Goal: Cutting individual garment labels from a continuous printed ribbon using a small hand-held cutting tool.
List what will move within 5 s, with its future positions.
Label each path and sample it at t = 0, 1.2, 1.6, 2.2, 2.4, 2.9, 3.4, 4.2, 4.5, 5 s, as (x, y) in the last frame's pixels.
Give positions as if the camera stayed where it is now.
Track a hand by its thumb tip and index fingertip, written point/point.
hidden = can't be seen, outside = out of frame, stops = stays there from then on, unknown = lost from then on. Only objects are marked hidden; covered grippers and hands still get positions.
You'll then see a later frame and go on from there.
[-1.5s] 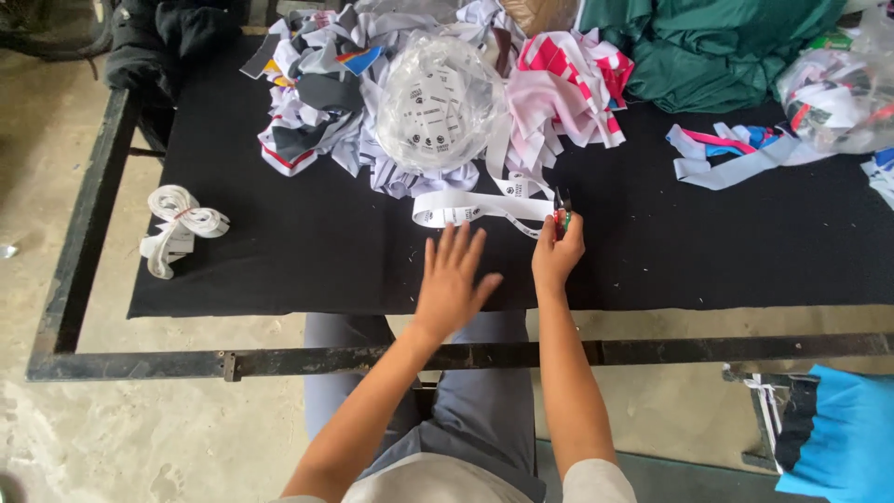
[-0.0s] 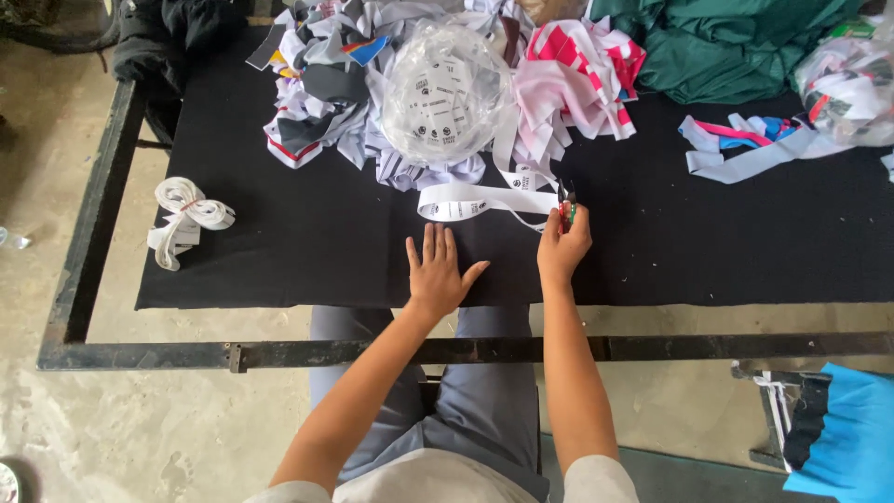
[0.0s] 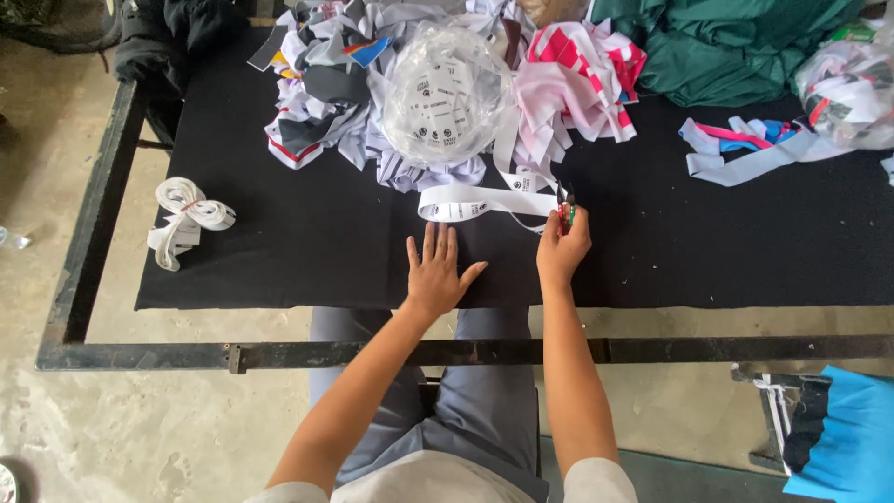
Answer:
small thread snips: (566, 207) (560, 212) (561, 213) (560, 218) (559, 223) (544, 231) (471, 243) (458, 260) (466, 254) (493, 242)
white printed label ribbon: (500, 200) (493, 198) (494, 199) (502, 195) (502, 196) (495, 217) (520, 215) (518, 222) (511, 225) (511, 223)
left hand: (487, 267)/(452, 233) (463, 289)/(414, 251) (470, 263)/(424, 233) (440, 192)/(442, 182) (449, 215)/(453, 179) (406, 217)/(398, 217) (435, 224)/(421, 229) (452, 243)/(446, 214) (456, 260)/(443, 210) (461, 252)/(460, 239)
right hand: (555, 211)/(563, 210) (551, 213)/(559, 211) (553, 214)/(561, 212) (559, 215)/(568, 213) (555, 218)/(564, 216) (542, 212)/(549, 213) (454, 237)/(459, 233) (445, 243)/(448, 231) (449, 242)/(460, 247) (476, 230)/(487, 250)

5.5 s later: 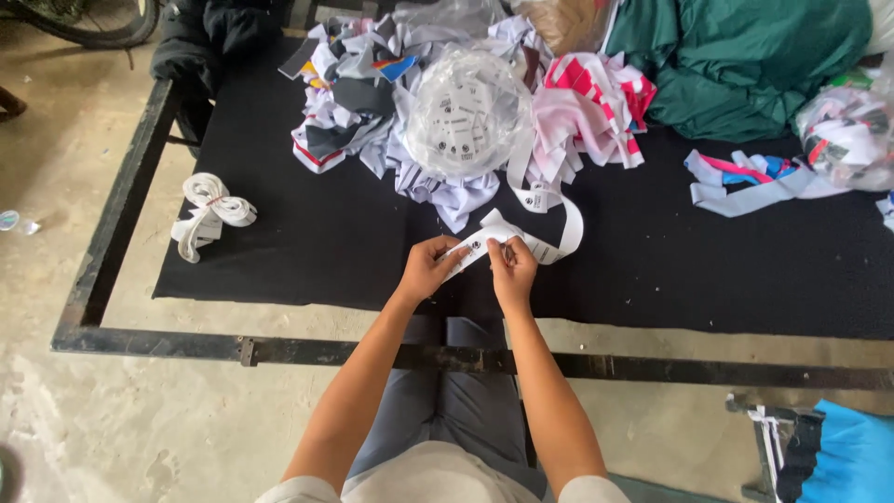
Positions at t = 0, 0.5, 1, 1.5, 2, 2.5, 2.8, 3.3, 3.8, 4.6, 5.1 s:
small thread snips: (508, 254) (514, 250) (519, 249) (533, 245) (529, 241) (511, 244) (523, 234) (492, 214) (502, 237) (502, 244) (504, 244)
white printed label ribbon: (522, 233) (522, 233) (523, 235) (522, 229) (523, 225) (519, 221) (524, 207) (511, 200) (515, 209) (519, 216) (519, 217)
left hand: (467, 251)/(466, 251) (474, 260)/(469, 254) (475, 262)/(471, 255) (464, 252)/(460, 252) (470, 263)/(471, 250) (473, 253)/(482, 240) (457, 213)/(456, 199) (439, 213)/(440, 198) (463, 228)/(462, 205) (475, 238)/(477, 216) (475, 240)/(477, 216)
right hand: (492, 240)/(499, 259) (497, 237)/(502, 255) (498, 238)/(502, 248) (506, 235)/(509, 245) (502, 232)/(505, 239) (495, 231)/(497, 231) (501, 232)/(508, 222) (490, 221)/(492, 213) (488, 224)/(489, 236) (483, 231)/(486, 241) (489, 229)/(489, 245)

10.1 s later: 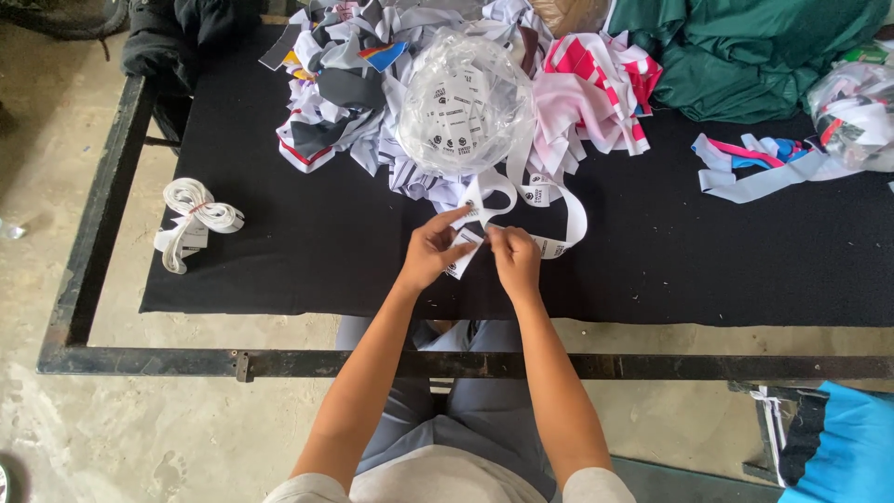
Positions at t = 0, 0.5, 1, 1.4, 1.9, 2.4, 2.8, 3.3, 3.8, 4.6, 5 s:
small thread snips: (507, 247) (481, 234) (503, 245) (497, 138) (458, 109) (523, 189) (496, 263) (499, 261) (500, 257) (548, 256) (605, 261)
white printed label ribbon: (521, 217) (526, 220) (525, 210) (519, 230) (506, 223) (512, 226) (533, 234) (539, 235) (542, 232) (523, 223) (521, 222)
single white garment label: hidden (463, 251) (470, 238) (460, 128) (451, 130) hidden hidden hidden hidden hidden hidden
left hand: (473, 249)/(468, 210) (475, 248)/(462, 210) (478, 245)/(468, 219) (476, 242)/(477, 232) (470, 239)/(472, 229) (460, 231)/(462, 223) (451, 228)/(455, 216) (465, 244)/(467, 222) (467, 244)/(469, 223) (436, 234)/(445, 216) (370, 223)/(359, 208)
right hand: (490, 224)/(492, 249) (476, 242)/(481, 222) (502, 233)/(484, 225) (476, 141)/(478, 119) (442, 113)/(473, 114) (495, 181)/(496, 190) (487, 250)/(485, 216) (485, 249)/(478, 223) (487, 248)/(481, 223) (538, 233)/(538, 208) (591, 239)/(611, 217)

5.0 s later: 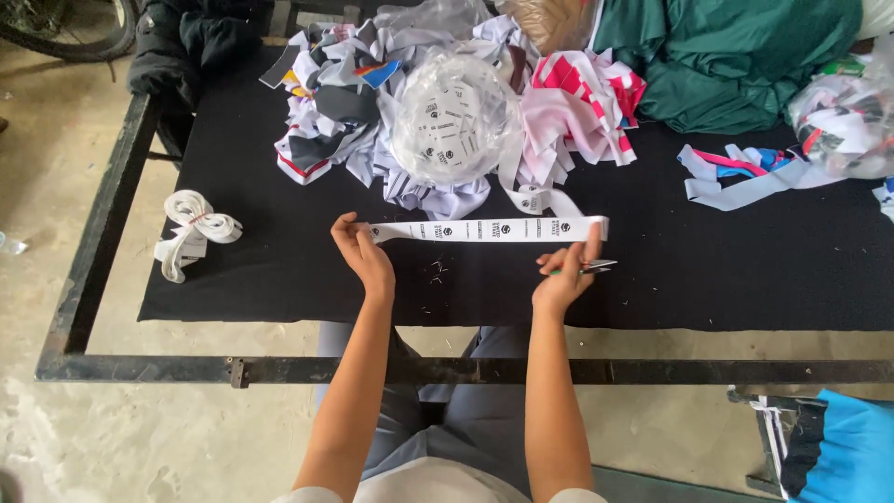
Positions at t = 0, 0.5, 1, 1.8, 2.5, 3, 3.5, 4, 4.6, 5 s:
small thread snips: (592, 267) (549, 259) (504, 256) (511, 260) (538, 256) (478, 286) (483, 274) (487, 269) (478, 263) (476, 253)
white printed label ribbon: (510, 229) (521, 246) (545, 251) (544, 250) (548, 246) (536, 251) (526, 240) stops
left hand: (363, 232)/(353, 217) (409, 228)/(407, 208) (462, 251)/(458, 224) (444, 233)/(449, 243) (396, 218)/(401, 224) (441, 232)/(454, 244) (440, 230)/(448, 238) (443, 233)/(453, 239) (431, 233)/(437, 236) (438, 235)/(439, 237)
right hand: (579, 246)/(597, 224) (543, 243)/(554, 234) (487, 251)/(479, 232) (489, 249)/(475, 242) (518, 244)/(505, 230) (454, 270)/(443, 261) (467, 262)/(460, 241) (474, 257)/(465, 235) (463, 258)/(470, 241) (466, 254)/(473, 241)

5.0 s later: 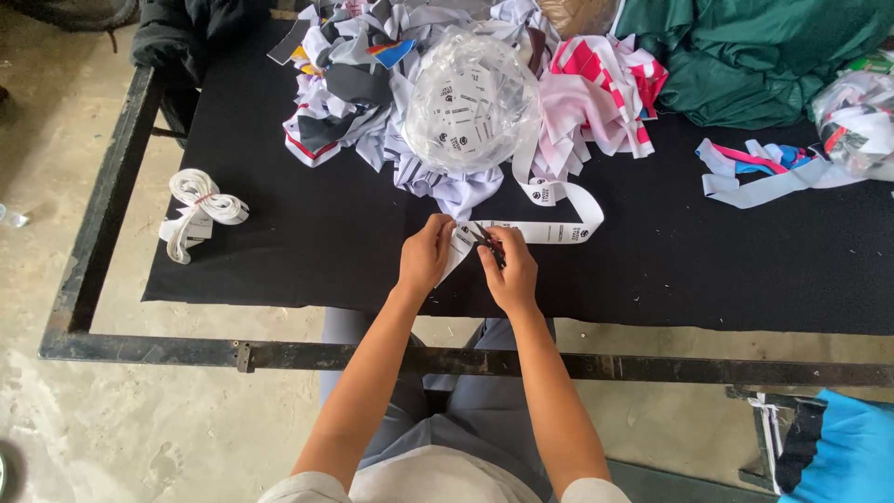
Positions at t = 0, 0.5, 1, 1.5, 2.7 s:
left hand: (451, 225)/(451, 226) (457, 229)/(455, 227) (463, 232)/(462, 231) (465, 231)/(465, 233) (461, 232)/(473, 229)

